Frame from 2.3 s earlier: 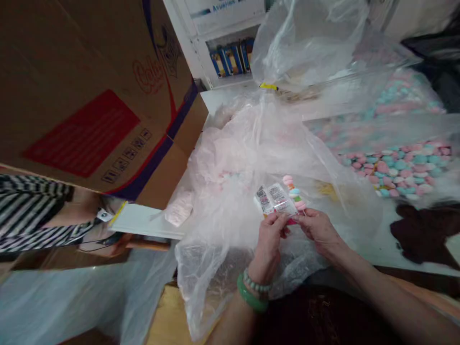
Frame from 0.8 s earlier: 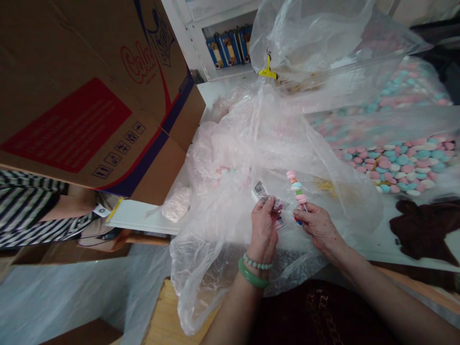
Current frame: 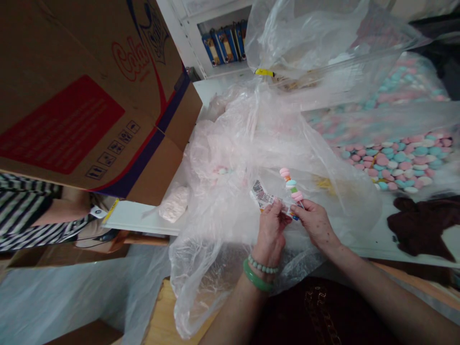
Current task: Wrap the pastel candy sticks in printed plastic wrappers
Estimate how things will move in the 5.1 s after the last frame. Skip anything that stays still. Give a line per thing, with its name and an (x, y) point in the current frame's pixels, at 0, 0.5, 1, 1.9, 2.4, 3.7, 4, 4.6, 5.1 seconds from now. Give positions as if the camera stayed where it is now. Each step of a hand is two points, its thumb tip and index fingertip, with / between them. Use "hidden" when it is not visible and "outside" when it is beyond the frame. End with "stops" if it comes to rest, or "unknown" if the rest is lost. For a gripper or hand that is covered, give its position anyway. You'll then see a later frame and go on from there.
pastel candy stick: (292, 186) (300, 205) (298, 212) (291, 181) (293, 179) (298, 214) (294, 215) stops
left hand: (280, 198)/(283, 206) (260, 196)/(263, 199) (259, 195)/(263, 195) (277, 195)/(278, 201) (279, 197)/(281, 203) (270, 195)/(271, 198) (275, 196)/(279, 200) (274, 196)/(277, 200) (278, 198)/(280, 203)
right hand: (290, 206)/(293, 212) (313, 224)/(313, 236) (317, 230)/(315, 233) (291, 205)/(293, 205) (297, 197)/(297, 206) (322, 228)/(316, 229) (309, 230)/(315, 238) (307, 227)/(310, 234) (315, 228)/(309, 230)

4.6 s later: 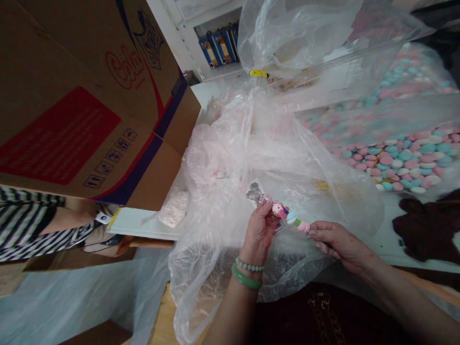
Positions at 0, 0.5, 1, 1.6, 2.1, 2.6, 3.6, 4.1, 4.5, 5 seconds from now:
left hand: (272, 200)/(275, 204) (276, 202)/(279, 207) (279, 202)/(281, 205) (274, 198)/(282, 202) (279, 200)/(286, 205) (277, 200)/(285, 206) (274, 199)/(276, 201) (283, 203)/(286, 207) (291, 207)/(292, 209) (283, 200)/(284, 198)
right hand: (307, 232)/(310, 239) (316, 233)/(310, 234) (308, 234)/(310, 239) (305, 238)/(306, 241) (311, 237)/(311, 242) (308, 227)/(306, 235) (305, 221)/(305, 224) (302, 220)/(300, 218) (306, 216)/(306, 220) (299, 219)/(295, 217)

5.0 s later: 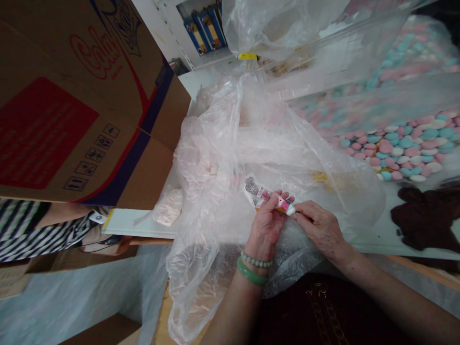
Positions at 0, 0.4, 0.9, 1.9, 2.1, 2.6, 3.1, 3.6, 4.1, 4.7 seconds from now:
pastel candy stick: (290, 209) (291, 207) (296, 208) (294, 208) (293, 209) (294, 207) (285, 204) (280, 203) (276, 202) (274, 204)
printed plastic wrapper: (264, 196) (266, 195) (267, 197) (266, 201) (265, 201) (265, 201) (262, 193) (260, 192) (258, 189) (257, 194)
left hand: (278, 195)/(279, 193) (281, 195)/(290, 196) (288, 198)/(293, 201) (285, 199)/(285, 201) (282, 198)/(284, 201) (286, 198)/(290, 203) (273, 193)/(276, 193) (270, 192)/(273, 193) (269, 191)/(275, 190) (257, 189)/(263, 192)
right hand: (295, 214)/(291, 212) (299, 214)/(293, 213) (300, 207)/(302, 210) (298, 211)/(296, 211) (296, 212)/(293, 209) (299, 209)/(298, 208) (307, 221)/(310, 232) (301, 222)/(302, 230) (295, 224)/(294, 225) (298, 221)/(298, 225)

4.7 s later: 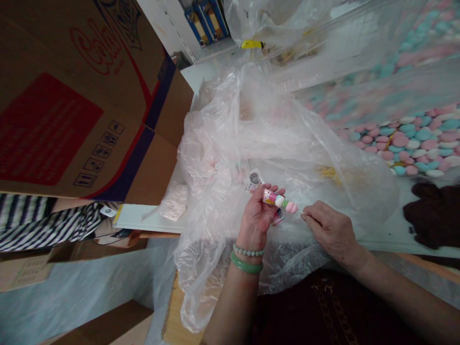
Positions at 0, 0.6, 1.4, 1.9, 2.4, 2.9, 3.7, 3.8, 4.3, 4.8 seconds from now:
left hand: (261, 185)/(267, 187) (262, 183)/(271, 183) (268, 184)/(277, 187) (273, 186)/(280, 188) (269, 187)/(269, 182) (273, 189)/(272, 190) (278, 189)/(285, 190) (274, 187)/(284, 189) (269, 189)/(270, 185) (263, 186)/(267, 188)
right hand: (304, 217)/(303, 222) (299, 222)/(300, 225) (298, 219)/(292, 221) (299, 215)/(301, 218) (301, 215)/(301, 218) (306, 213)/(305, 217) (299, 217)/(302, 220) (299, 215)/(303, 219) (298, 217)/(302, 223) (305, 216)/(300, 216)

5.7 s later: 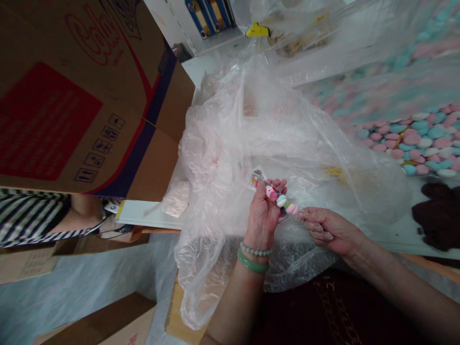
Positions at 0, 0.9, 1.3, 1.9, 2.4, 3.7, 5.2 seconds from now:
left hand: (262, 182)/(270, 183) (274, 184)/(282, 188) (266, 182)/(276, 181) (267, 181)/(273, 183) (260, 180)/(272, 183) (262, 181)/(268, 182) (264, 180)/(274, 187)
right hand: (300, 217)/(303, 220) (298, 214)/(299, 217) (298, 215)/(298, 217) (301, 210)/(300, 216) (298, 208)/(300, 214) (293, 220)/(292, 228) (292, 218)/(293, 223)

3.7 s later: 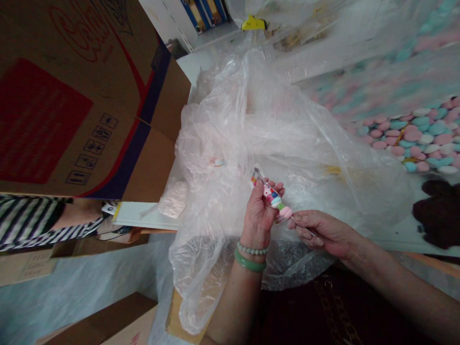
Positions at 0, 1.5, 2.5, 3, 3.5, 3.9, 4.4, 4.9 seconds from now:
pastel candy stick: (276, 201) (275, 200) (252, 193) (266, 193) (296, 190) (300, 191) (296, 189) (290, 193)
printed plastic wrapper: (264, 186) (260, 184) (228, 186) (243, 176) (263, 176) (273, 176) (266, 176) (262, 182)
left hand: (260, 181)/(266, 182) (262, 180)/(272, 187) (229, 180)/(244, 183) (245, 174)/(260, 177) (271, 167)/(277, 167) (284, 166)/(293, 170) (289, 172)/(288, 172) (284, 177)/(283, 183)
right hand: (292, 220)/(291, 228) (291, 218)/(292, 223) (262, 211)/(268, 217) (271, 200)/(269, 195) (299, 194)/(294, 196) (300, 192)/(305, 199) (300, 192)/(305, 192) (297, 201)/(290, 199)

